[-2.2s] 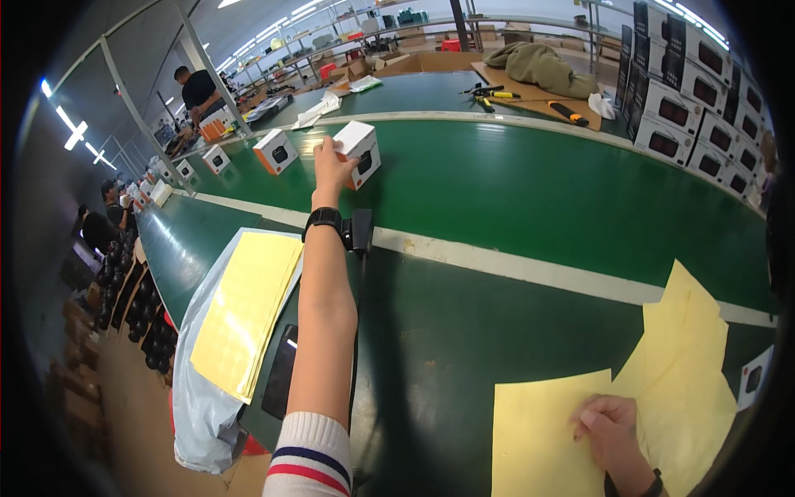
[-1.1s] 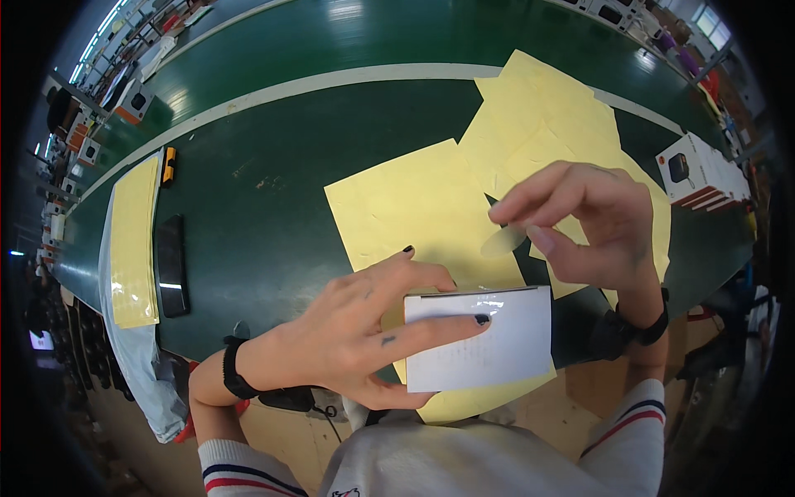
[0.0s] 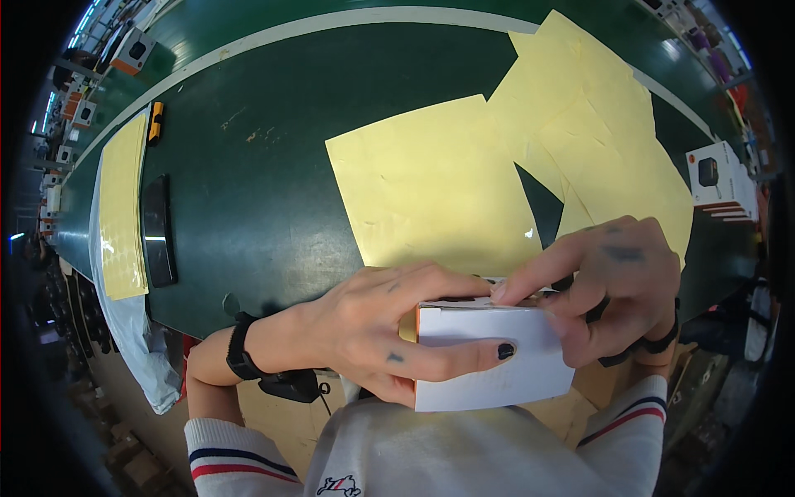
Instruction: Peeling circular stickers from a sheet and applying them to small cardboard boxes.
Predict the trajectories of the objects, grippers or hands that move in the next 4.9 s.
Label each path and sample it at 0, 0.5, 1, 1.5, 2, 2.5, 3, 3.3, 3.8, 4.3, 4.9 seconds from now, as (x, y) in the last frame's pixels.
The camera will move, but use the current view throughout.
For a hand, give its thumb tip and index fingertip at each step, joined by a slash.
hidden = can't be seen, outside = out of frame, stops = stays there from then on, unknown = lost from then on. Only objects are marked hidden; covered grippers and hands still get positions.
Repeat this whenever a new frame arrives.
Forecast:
white and orange small box: (493, 355) (496, 348) (450, 347) (719, 247) (726, 245) (728, 233) (735, 240) stops
yellow sticker sheet: (435, 224) (435, 224) (435, 224) (457, 254) (449, 251) (448, 255) (464, 255) (454, 276) (440, 232) (400, 152) (366, 221)
left hand: (451, 369)/(493, 361) (448, 381)/(477, 356) (425, 400)/(464, 331) (410, 310)/(431, 224) (374, 238)/(347, 142) (365, 227)/(345, 129) (347, 163)/(333, 99) (344, 169)/(351, 112) (410, 280)/(427, 224) (372, 207)/(383, 179) (384, 251)/(394, 221)
right hand: (554, 322)/(572, 320) (560, 427)/(575, 408) (486, 382)/(479, 313) (710, 260)/(740, 245) (725, 249)/(744, 252) (724, 243)/(744, 251) (592, 185)/(611, 75) (496, 156)/(487, 101) (526, 76)/(521, 44) (494, 163)/(496, 108) (439, 234)/(440, 222)

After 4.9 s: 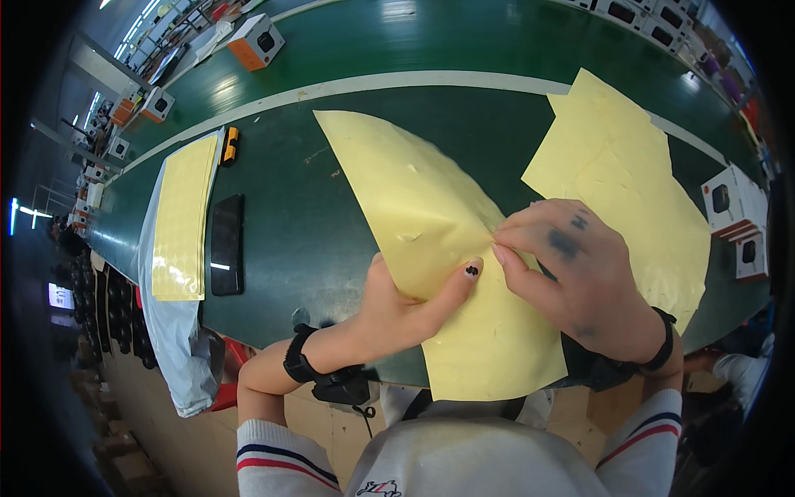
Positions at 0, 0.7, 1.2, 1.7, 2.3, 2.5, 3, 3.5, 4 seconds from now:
white and orange small box: (256, 42) (256, 42) (256, 42) (283, 28) (321, 2) outside (517, 474) (525, 385) (505, 354)
yellow sticker sheet: (453, 248) (470, 232) (463, 247) stops
clear round sticker: hidden (512, 223) hidden hidden hidden (531, 166) (562, 187) (549, 250) (528, 292)
left hand: (471, 269)/(478, 248) (470, 268)/(473, 243) (385, 166)/(348, 125) (286, 49)/(264, 24) (328, 45)/(327, 22) (372, 92)/(366, 47) (444, 360)/(495, 329) (464, 377)/(514, 343) (465, 389)/(508, 356)
right hand: (511, 257)/(516, 245) (535, 223)/(533, 217) (516, 220)/(513, 220) (493, 239)/(485, 240) (495, 220)/(487, 224) (557, 170)/(545, 174) (597, 170)/(581, 172) (581, 242)/(573, 234) (549, 293)/(553, 285)

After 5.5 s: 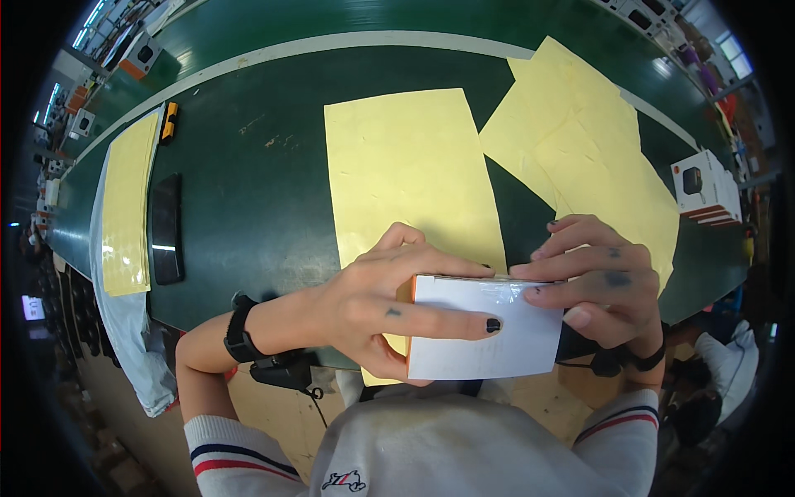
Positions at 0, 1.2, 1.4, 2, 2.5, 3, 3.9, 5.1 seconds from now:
white and orange small box: (484, 327) (625, 248) (710, 230) (729, 250) (744, 261) (744, 261) (744, 261) hidden
yellow sticker sheet: (412, 209) (412, 209) (427, 232) (411, 219) (417, 216) (423, 193) (485, 193) (444, 201)
left hand: (436, 372)/(485, 330) (415, 300)/(434, 239) (394, 264)/(406, 200) (355, 217)/(338, 138) (372, 190)/(364, 121) (375, 182)/(333, 94) (378, 236)/(393, 227) (385, 256)/(392, 242)
right hand: (556, 312)/(531, 288) (584, 296)/(639, 243) (704, 244)/(727, 243) (708, 228)/(744, 232) (494, 206)/(504, 124) (514, 117)/(512, 81) (503, 98)/(489, 71) (425, 253)/(429, 239)

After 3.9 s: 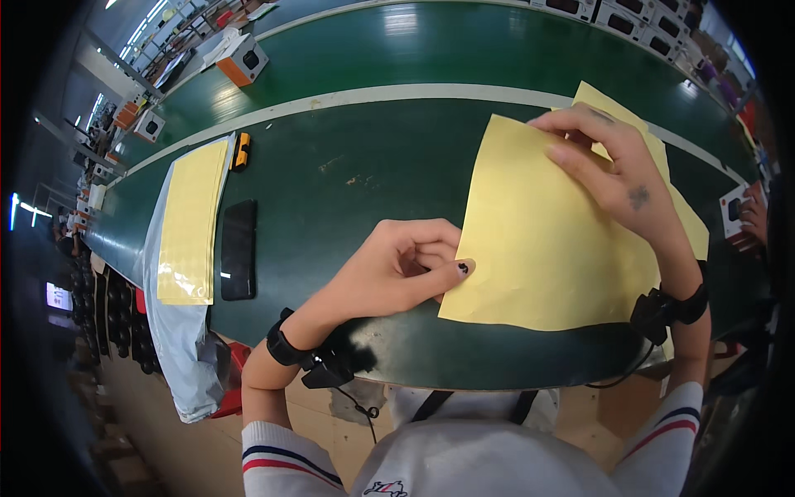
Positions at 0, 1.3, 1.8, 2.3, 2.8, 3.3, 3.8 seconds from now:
yellow sticker sheet: (547, 230) (521, 234) (519, 227) (513, 229) (512, 227) (514, 238) (504, 241)
left hand: (460, 266)/(472, 259) (468, 281)/(476, 270) (464, 278)/(472, 268) stops
right hand: (559, 151)/(547, 128) (503, 278)/(508, 266) (510, 270)/(512, 251) (501, 276)/(506, 266) (511, 269)/(508, 257) (506, 263)/(503, 244) (506, 266)/(507, 252)

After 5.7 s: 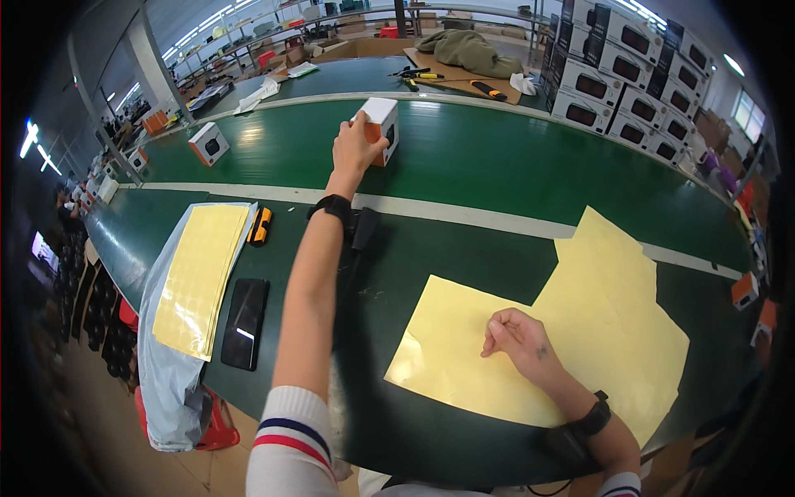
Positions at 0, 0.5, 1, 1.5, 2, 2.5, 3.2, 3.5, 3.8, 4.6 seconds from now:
white and orange small box: (378, 130) (515, 464) (506, 477) (500, 462) (498, 460) (498, 460) (496, 462) (497, 462) (507, 460) (715, 328)
clear round sticker: hidden (542, 375) (540, 413) (523, 424) (521, 434) (514, 440) hidden hidden hidden hidden
left hand: (383, 141)/(367, 119) (439, 445)/(470, 428) (454, 482)/(495, 480) (465, 492)/(488, 473) (468, 480)/(486, 475) (465, 479)/(492, 473) (462, 480)/(492, 474) (461, 481)/(488, 471) (445, 481)/(493, 419) (400, 342)/(381, 288)
right hand: (493, 327)/(488, 331) (569, 378)/(571, 375) (568, 409)/(566, 406) (546, 421)/(546, 414) (537, 437)/(539, 430) (541, 461)/(542, 451) (513, 494)/(507, 448) outside/(527, 464) (512, 494)/(528, 441) (715, 331)/(738, 307)

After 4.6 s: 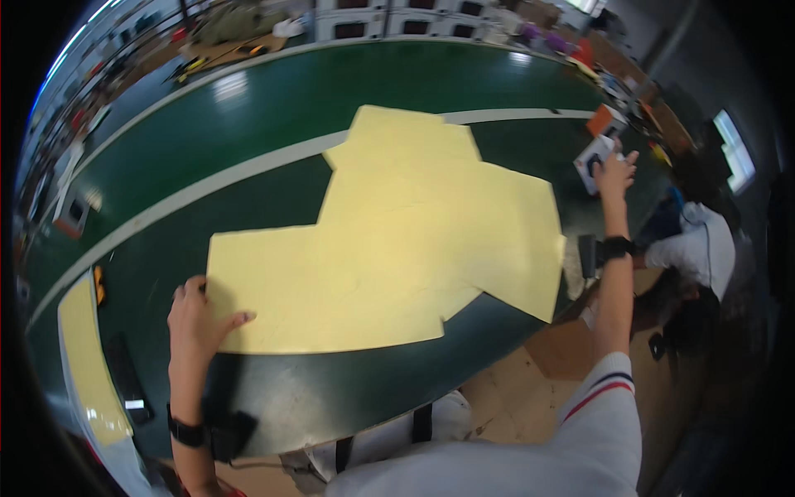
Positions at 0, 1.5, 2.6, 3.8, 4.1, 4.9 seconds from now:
white and orange small box: (598, 164) (535, 215) stops
yellow sticker sheet: (323, 292) (301, 278) (286, 288) (290, 292) (293, 291) (279, 281)
left hand: (249, 317)/(207, 276) (273, 337)/(280, 318) (286, 351)/(287, 333) (279, 344)/(287, 324) (285, 353)/(286, 330) (286, 362)/(277, 347)
right hand: (599, 167)/(618, 138) (289, 211)/(281, 188) (306, 329)/(293, 325) (308, 306)/(295, 300) (307, 341)/(291, 322) (310, 351)/(287, 345)

